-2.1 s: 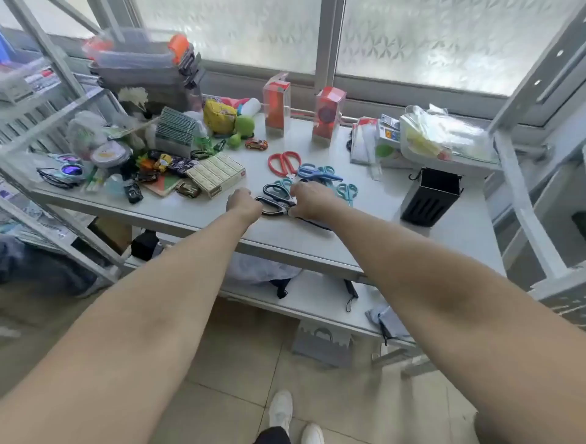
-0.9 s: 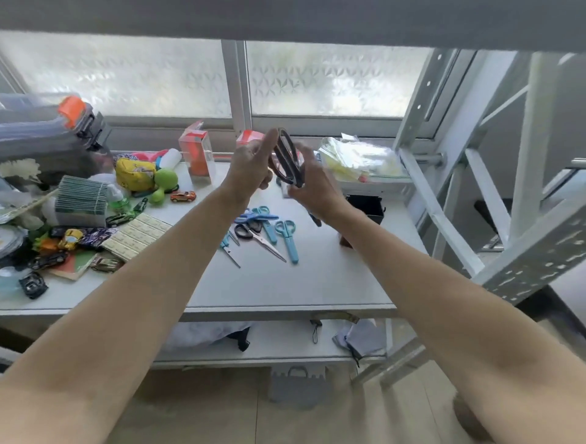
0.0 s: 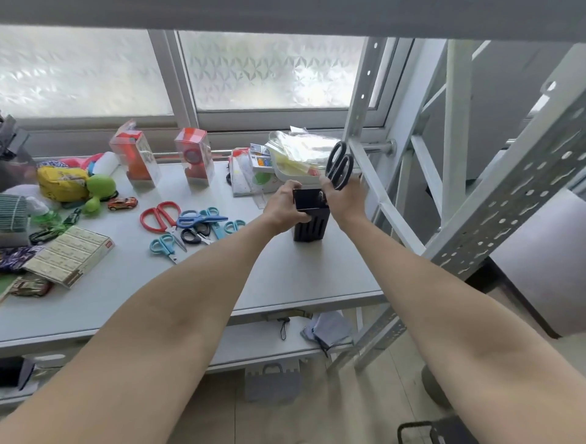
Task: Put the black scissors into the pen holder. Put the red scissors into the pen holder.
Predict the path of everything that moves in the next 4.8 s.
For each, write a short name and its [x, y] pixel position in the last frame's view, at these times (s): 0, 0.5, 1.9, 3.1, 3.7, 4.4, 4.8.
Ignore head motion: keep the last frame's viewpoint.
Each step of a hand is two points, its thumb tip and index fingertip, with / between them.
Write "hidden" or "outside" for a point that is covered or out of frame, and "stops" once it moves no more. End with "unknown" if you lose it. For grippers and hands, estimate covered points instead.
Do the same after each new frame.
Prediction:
small black scissors: [199, 236] [199, 236] [199, 236] [199, 236] [192, 252] [206, 237] [224, 239]
red scissors: [164, 221] [164, 221] [164, 221] [164, 221] [164, 234] [138, 219] [151, 215]
left hand: [309, 219]/[300, 188] [310, 219]/[300, 187] [167, 235]/[162, 226] [149, 226]/[140, 222] [144, 229]/[136, 230] [144, 210]/[143, 207] [153, 204]/[150, 198]
right hand: [323, 177]/[323, 180] [331, 160]/[334, 170] [213, 209]/[214, 199] [207, 235]/[202, 235] [206, 247]/[198, 230] [208, 244]/[197, 213] [232, 247]/[230, 227]

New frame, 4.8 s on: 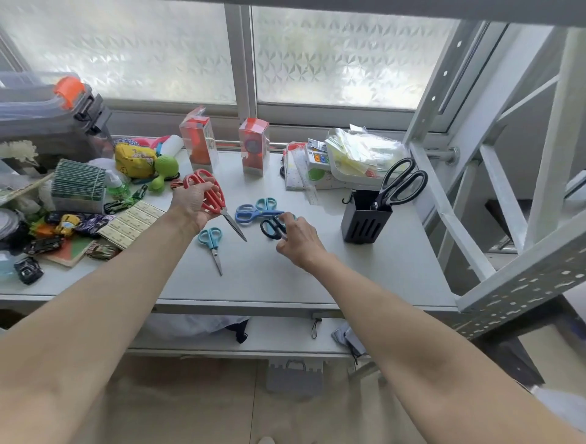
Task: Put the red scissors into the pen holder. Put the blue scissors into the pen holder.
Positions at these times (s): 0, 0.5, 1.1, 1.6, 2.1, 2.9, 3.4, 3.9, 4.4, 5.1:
small black scissors: [277, 231] [345, 177] [406, 170] [403, 165] [378, 186] [378, 189] [382, 197] stops
red scissors: [215, 199] [275, 171] [374, 154] [373, 165] [371, 186] [367, 194] stops
teal scissors with bare blades: [212, 246] [212, 246] [212, 246] [212, 246] [212, 246] [212, 246] [212, 246] [212, 246] [212, 248] [250, 216]
teal scissors with blade cover: [292, 238] [292, 238] [292, 238] [292, 238] [292, 238] [292, 238] [292, 238] [292, 238] [288, 234] [303, 225]
left hand: [217, 189]/[216, 182] [263, 147]/[269, 153] [373, 153]/[374, 151] [365, 163]/[371, 157] [373, 182]/[372, 180] [371, 173]/[361, 200] [352, 195]/[351, 199] [240, 213]/[245, 211] [218, 234]/[196, 229] [250, 209]/[243, 201]
right hand: [284, 240]/[283, 219] [336, 181]/[355, 144] [397, 177]/[417, 141] [396, 173]/[411, 136] [378, 200]/[381, 169] [387, 188]/[379, 175] [396, 171]/[386, 164] [301, 188]/[289, 180] [290, 228]/[290, 213] [310, 208]/[306, 195]

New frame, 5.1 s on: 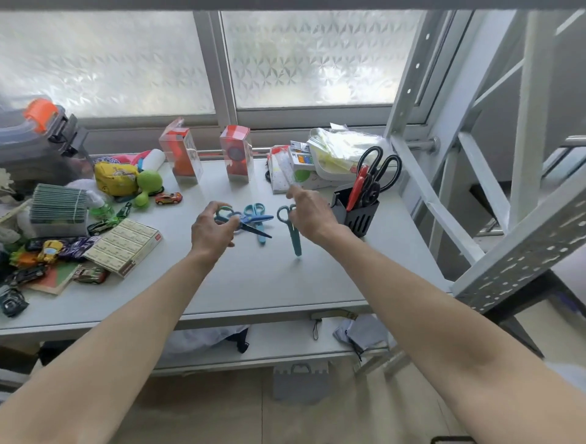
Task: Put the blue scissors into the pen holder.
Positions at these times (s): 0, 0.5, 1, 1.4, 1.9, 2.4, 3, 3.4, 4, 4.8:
teal scissors with bare blades: [238, 223] [263, 178] [338, 157] [342, 176] [345, 193] stops
teal scissors with blade cover: [292, 227] [326, 159] [353, 173] [350, 186] [349, 193] stops
teal scissors with blade cover: [256, 221] [256, 221] [256, 221] [256, 221] [256, 221] [256, 221] [256, 221] [253, 220] [246, 221] [291, 154]
blue scissors: [254, 219] [254, 219] [254, 219] [254, 219] [254, 219] [254, 219] [234, 226] [251, 240] [275, 244] [350, 128]
left hand: [238, 217]/[230, 208] [260, 170]/[253, 165] [340, 161]/[342, 157] [350, 190]/[344, 180] [323, 204]/[323, 188] [226, 225]/[224, 213] [225, 229]/[230, 210] [243, 225]/[262, 209] [239, 232]/[234, 226] [285, 163]/[276, 156]
right hand: [298, 209]/[293, 197] [349, 145]/[330, 124] [376, 146]/[360, 136] [356, 163]/[360, 158] [362, 156]/[354, 157] [274, 212]/[270, 207] [244, 231]/[242, 216] [268, 242]/[262, 234] [274, 245]/[282, 229] [337, 135]/[340, 109]

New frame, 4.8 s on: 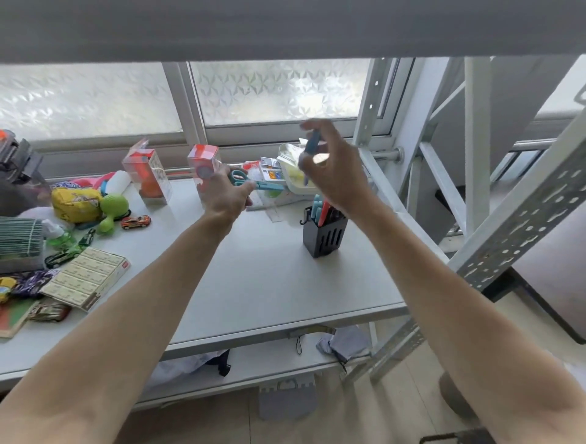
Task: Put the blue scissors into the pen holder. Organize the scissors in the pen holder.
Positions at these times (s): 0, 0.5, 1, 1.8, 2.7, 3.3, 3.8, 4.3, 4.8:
red scissors: [324, 211] [324, 211] [324, 211] [324, 211] [332, 193] [331, 189] [329, 189] [331, 192] [322, 191]
teal scissors with blade cover: [254, 182] [302, 188] [310, 201] [318, 207] [320, 211] [317, 214] [322, 208] [318, 210] hidden
blue scissors: [310, 154] [330, 166] [325, 179] [327, 190] [330, 205] [330, 205] [326, 200] [327, 202] [319, 202]
left hand: [254, 183]/[245, 176] [304, 177]/[298, 175] [314, 172]/[305, 170] [328, 231]/[318, 183] [318, 224]/[306, 213] [330, 221]/[309, 204] [346, 218]/[316, 174] [336, 224]/[324, 174] [343, 217]/[316, 175]
right hand: [301, 157]/[303, 132] [321, 163]/[322, 135] [318, 171]/[319, 144] [329, 175]/[326, 157] [329, 183]/[349, 160] [337, 191]/[356, 174] [343, 176]/[342, 171] [345, 176]/[335, 187] [336, 182]/[340, 158]

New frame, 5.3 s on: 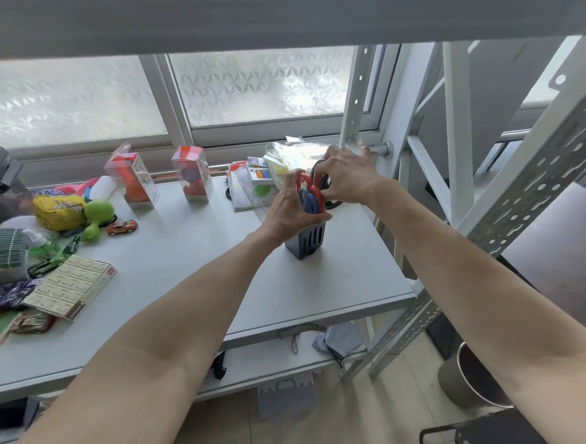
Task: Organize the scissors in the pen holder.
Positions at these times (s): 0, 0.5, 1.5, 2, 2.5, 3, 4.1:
large black scissors: [327, 188] [327, 188] [327, 188] [327, 188] [327, 188] [327, 188] [331, 171]
small black scissors: [318, 176] [321, 181] [323, 179] [322, 178] [317, 171] [341, 113] [318, 186]
red scissors: [311, 189] [313, 191] [311, 190] [309, 189] [316, 185] [319, 190] [327, 181]
left hand: [330, 218]/[303, 173] [332, 219]/[307, 173] [331, 219]/[305, 174] [330, 216]/[301, 173] [336, 209]/[301, 163] [331, 225]/[296, 173] [324, 218]/[302, 197]
right hand: [311, 194]/[315, 185] [314, 190]/[323, 185] [314, 197]/[316, 184] [320, 189]/[320, 186] [320, 165]/[325, 159] [368, 98]/[372, 101] [318, 187]/[326, 181]

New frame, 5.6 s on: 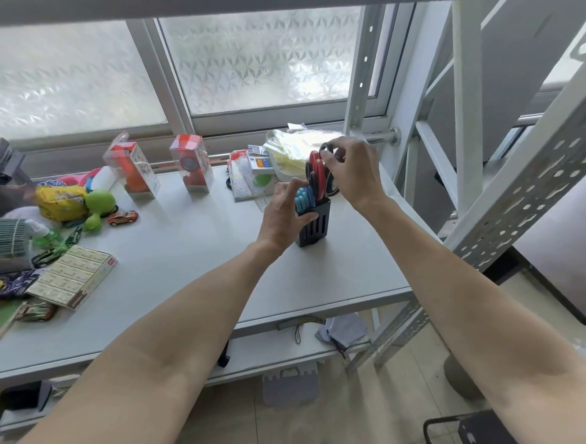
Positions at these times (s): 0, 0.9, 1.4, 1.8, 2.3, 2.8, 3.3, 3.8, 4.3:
large black scissors: [330, 169] [333, 175] [336, 180] [333, 176] [342, 174] [344, 166] [343, 169] [346, 166] [348, 168]
red scissors: [319, 175] [322, 170] [324, 174] [323, 172] [330, 170] [330, 168] [328, 174] [329, 167] [329, 167]
left hand: [315, 217]/[305, 188] [313, 217]/[306, 194] [304, 217]/[291, 200] [305, 217]/[290, 200] [319, 217]/[306, 186] [315, 215]/[305, 176] [314, 213]/[312, 187] [330, 195]/[321, 167] [332, 192]/[320, 168]
right hand: [319, 151]/[327, 142] [314, 179]/[316, 181] [313, 190]/[311, 184] [309, 186]/[314, 181] [319, 181]/[318, 179] [324, 193]/[319, 187] [320, 195]/[314, 180] [320, 182]/[316, 172] [323, 178]/[318, 169]

